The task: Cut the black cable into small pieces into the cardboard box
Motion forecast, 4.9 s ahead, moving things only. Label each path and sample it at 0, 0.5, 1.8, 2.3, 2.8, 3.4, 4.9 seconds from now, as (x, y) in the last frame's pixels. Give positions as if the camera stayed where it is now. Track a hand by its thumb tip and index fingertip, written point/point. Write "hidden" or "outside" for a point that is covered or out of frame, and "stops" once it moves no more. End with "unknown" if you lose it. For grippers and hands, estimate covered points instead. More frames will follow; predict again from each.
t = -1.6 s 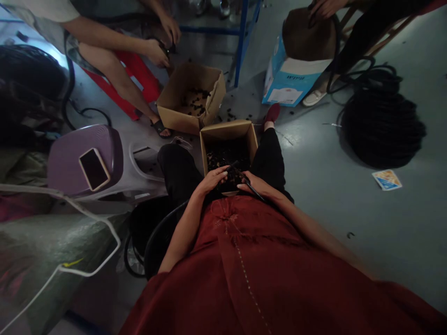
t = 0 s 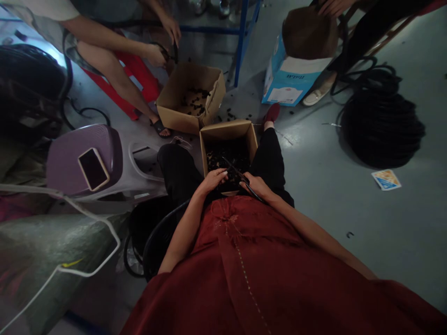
black scissors: (242, 176) (242, 176) (241, 180) (241, 180) (241, 180) (241, 180) (243, 160)
right hand: (241, 183)/(242, 179) (241, 183)/(242, 180) (238, 185)/(239, 180) (238, 185)/(239, 181) (242, 185)/(240, 182) (242, 185)/(241, 184) (235, 169)/(238, 162)

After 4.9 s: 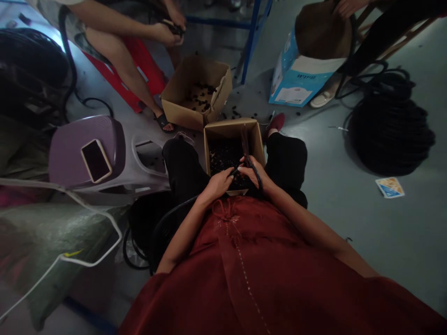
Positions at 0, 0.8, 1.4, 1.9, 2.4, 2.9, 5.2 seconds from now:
black scissors: (248, 160) (243, 139) (230, 136) (230, 167) (229, 172) (223, 173) (234, 181)
black cable: (234, 171) (224, 166) (217, 156) (202, 153) (205, 158) (206, 162) (220, 171)
left hand: (232, 177)/(235, 168) (219, 178)/(219, 171) (215, 161)/(218, 157) (201, 157)/(205, 154) (202, 160)/(206, 157) (205, 164)/(209, 160) (217, 174)/(219, 168)
right hand: (239, 168)/(242, 161) (234, 149)/(237, 142) (222, 144)/(225, 140) (226, 175)/(227, 171) (223, 177)/(223, 169) (217, 176)/(218, 167) (230, 183)/(232, 182)

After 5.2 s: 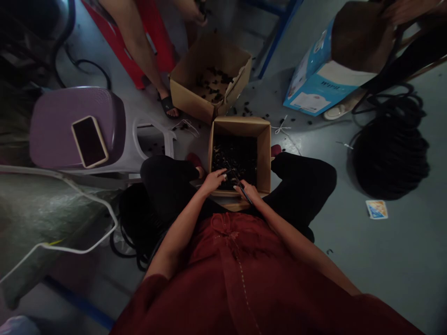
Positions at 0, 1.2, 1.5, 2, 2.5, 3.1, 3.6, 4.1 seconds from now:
black scissors: (240, 186) (244, 175) (239, 188) stops
black cable: (228, 173) (226, 180) (216, 172) (217, 174) (218, 175) (218, 176) (220, 178) (221, 179)
left hand: (225, 177)/(227, 170) (222, 184)/(225, 181) (214, 176)/(216, 172) (215, 177)/(218, 173) (216, 178)/(219, 174) (217, 178)/(221, 175) (219, 180)/(223, 177) (220, 181)/(224, 178)
right hand: (236, 187)/(238, 187) (236, 182)/(238, 176) (234, 193)/(236, 185) (231, 196)/(232, 189) (231, 194)/(232, 188) (231, 195)/(231, 190) stops

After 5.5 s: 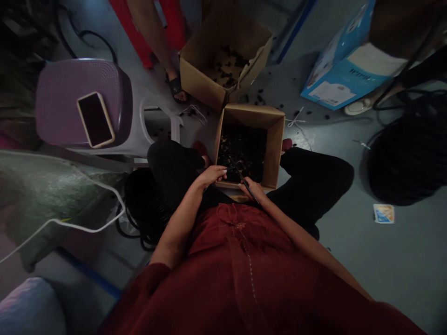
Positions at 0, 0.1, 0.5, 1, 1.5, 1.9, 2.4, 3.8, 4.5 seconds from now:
black scissors: (244, 182) (246, 180) (251, 168) (254, 164) (265, 162) (264, 164) (261, 171) (259, 163) (255, 176)
black cable: (230, 172) (230, 172) (233, 173) (236, 174) (240, 169) (238, 166) (240, 166) (246, 168) (241, 161)
left hand: (228, 172)/(231, 171) (228, 172)/(231, 171) (230, 173)/(233, 172) (234, 179)/(237, 177) (235, 175)/(238, 172) (233, 171)/(236, 168) (235, 169)/(237, 164) (243, 172)/(246, 169) (238, 165)/(240, 162)
right hand: (240, 185)/(241, 185) (241, 183)/(243, 183) (243, 173)/(245, 170) (242, 170)/(246, 164) (252, 163)/(257, 158) (253, 165)/(257, 162) (254, 171)/(256, 169) (252, 171)/(253, 162) (247, 181)/(250, 176)

